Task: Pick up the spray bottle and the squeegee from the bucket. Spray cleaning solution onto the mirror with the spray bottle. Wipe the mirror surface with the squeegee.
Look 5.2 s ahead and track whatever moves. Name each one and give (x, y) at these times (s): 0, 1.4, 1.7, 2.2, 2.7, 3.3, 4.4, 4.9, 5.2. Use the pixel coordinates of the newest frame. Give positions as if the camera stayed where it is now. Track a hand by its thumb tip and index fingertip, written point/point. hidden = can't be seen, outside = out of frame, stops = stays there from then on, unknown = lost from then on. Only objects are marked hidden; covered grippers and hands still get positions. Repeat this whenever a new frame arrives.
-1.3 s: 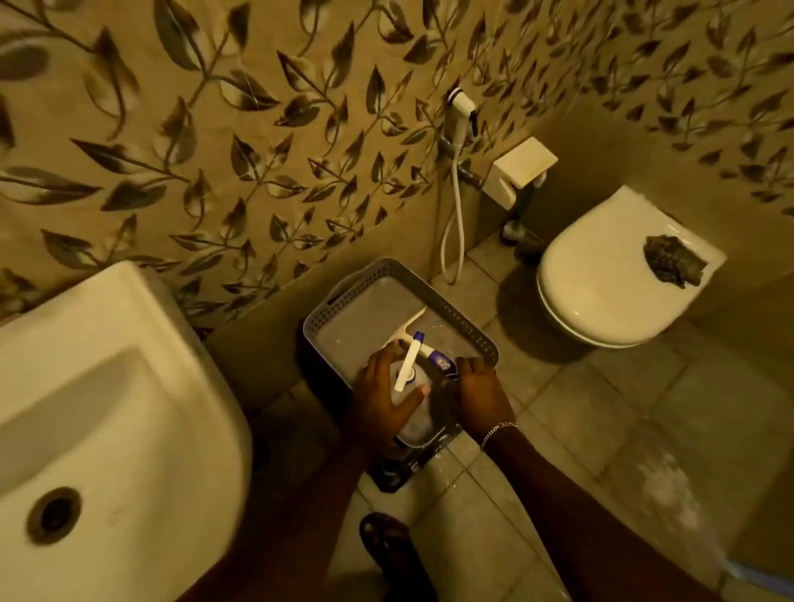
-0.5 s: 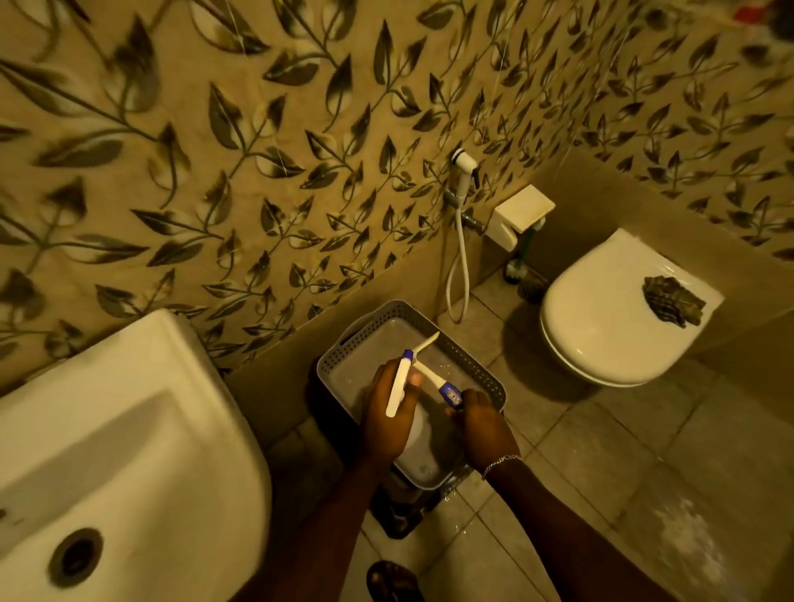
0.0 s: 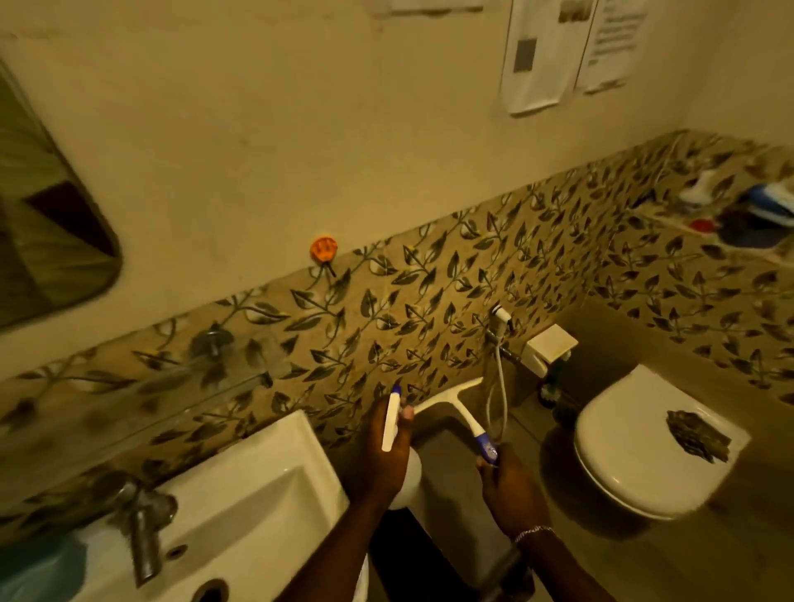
white spray bottle: (406, 469) outside outside outside outside outside outside outside outside
white squeegee with blue handle: (466, 416) hidden hidden outside hidden hidden outside (51, 404) (148, 387)
right hand: (477, 458)/(485, 455) outside outside outside unknown

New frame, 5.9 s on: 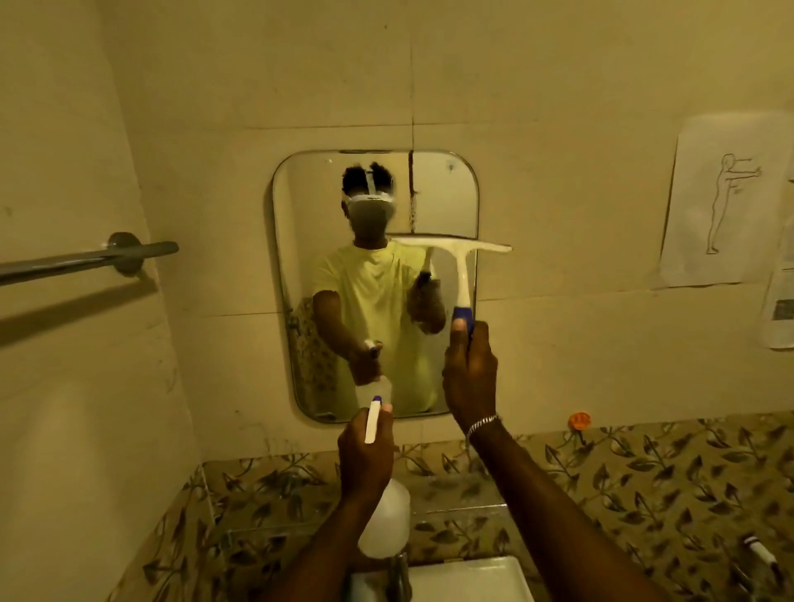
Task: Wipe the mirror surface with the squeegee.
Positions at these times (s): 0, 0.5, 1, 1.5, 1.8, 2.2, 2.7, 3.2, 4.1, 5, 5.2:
white spray bottle: (387, 506) (365, 517) (351, 530) (354, 522) (362, 512) (363, 502) (366, 497) (377, 381) (362, 527) (350, 518) (352, 518)
white squeegee with blue handle: (463, 281) (401, 212) (416, 420) (447, 366) (469, 189) (459, 255) (453, 455) (480, 458) (478, 289) (451, 295) (449, 366)
left hand: (385, 408)/(387, 424) (365, 415)/(365, 426) (351, 433)/(356, 440) (355, 425)/(359, 434) (362, 416)/(365, 428) (362, 411)/(364, 421) (367, 407)/(371, 416) (368, 284)/(363, 286) (354, 441)/(357, 453) (344, 427)/(350, 442) (347, 428)/(352, 445)
right hand: (458, 327)/(453, 332) (405, 247)/(409, 250) (412, 460)/(412, 462) (445, 405)/(440, 414) (468, 224)/(466, 237) (458, 293)/(458, 299) (456, 493)/(454, 494) (480, 499)/(480, 506) (475, 328)/(469, 339) (446, 331)/(444, 337) (444, 408)/(444, 410)

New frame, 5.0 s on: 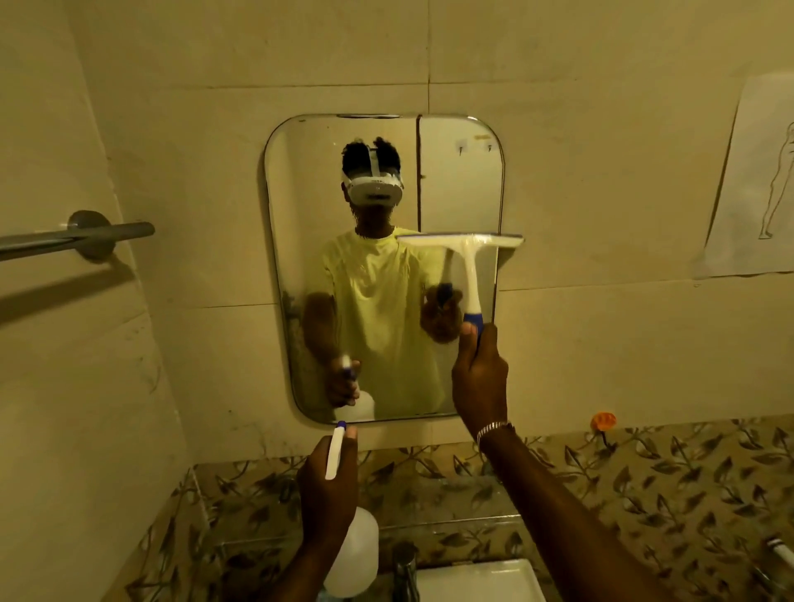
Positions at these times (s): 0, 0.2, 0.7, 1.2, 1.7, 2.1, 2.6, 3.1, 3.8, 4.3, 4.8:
white spray bottle: (356, 537) (358, 539) (348, 555) (335, 554) (310, 557) (302, 569) (301, 574) (304, 568) (291, 590) (284, 582) (277, 575)
white squeegee with blue handle: (471, 285) (467, 366) (468, 469) (419, 166) (380, 263) (394, 443) (408, 383) (375, 145) (389, 486) (343, 189) (312, 193)
left hand: (349, 434)/(355, 451) (352, 435)/(358, 453) (338, 452)/(345, 469) (323, 445)/(332, 465) (302, 454)/(310, 466) (296, 468)/(298, 479) (294, 472)/(296, 478) (302, 462)/(299, 480) (283, 493)/(281, 496) (271, 478)/(266, 476) (274, 479)/(267, 479)
right hand: (466, 327)/(463, 334) (462, 413)/(461, 415) (466, 510)/(467, 515) (418, 208)/(418, 223) (380, 308)/(393, 299) (388, 490)/(389, 487) (406, 430)/(402, 436) (377, 175)/(383, 188) (384, 518)/(387, 521) (344, 227)/(348, 238) (309, 228)/(330, 228)

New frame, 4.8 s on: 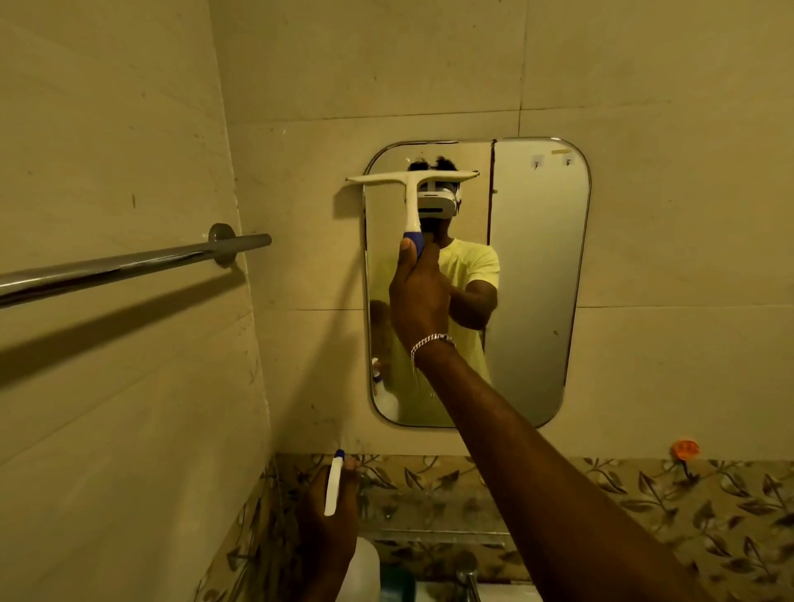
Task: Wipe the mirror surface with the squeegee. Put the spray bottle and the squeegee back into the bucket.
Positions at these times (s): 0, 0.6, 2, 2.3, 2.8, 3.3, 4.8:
white spray bottle: (362, 560) (355, 565) (406, 454) (415, 458) (538, 478) (759, 575) outside
white squeegee with blue handle: (412, 211) (413, 443) (481, 359) (488, 358) (632, 396) outside outside
left hand: (358, 471)/(352, 471) (350, 482)/(348, 484) (404, 356)/(401, 353) (413, 361)/(412, 362) (546, 378)/(545, 386) (759, 466)/(760, 486) outside
right hand: (410, 242)/(423, 242) (410, 483)/(411, 483) (480, 396)/(484, 393) (486, 395)/(491, 391) (621, 434)/(624, 444) outside outside

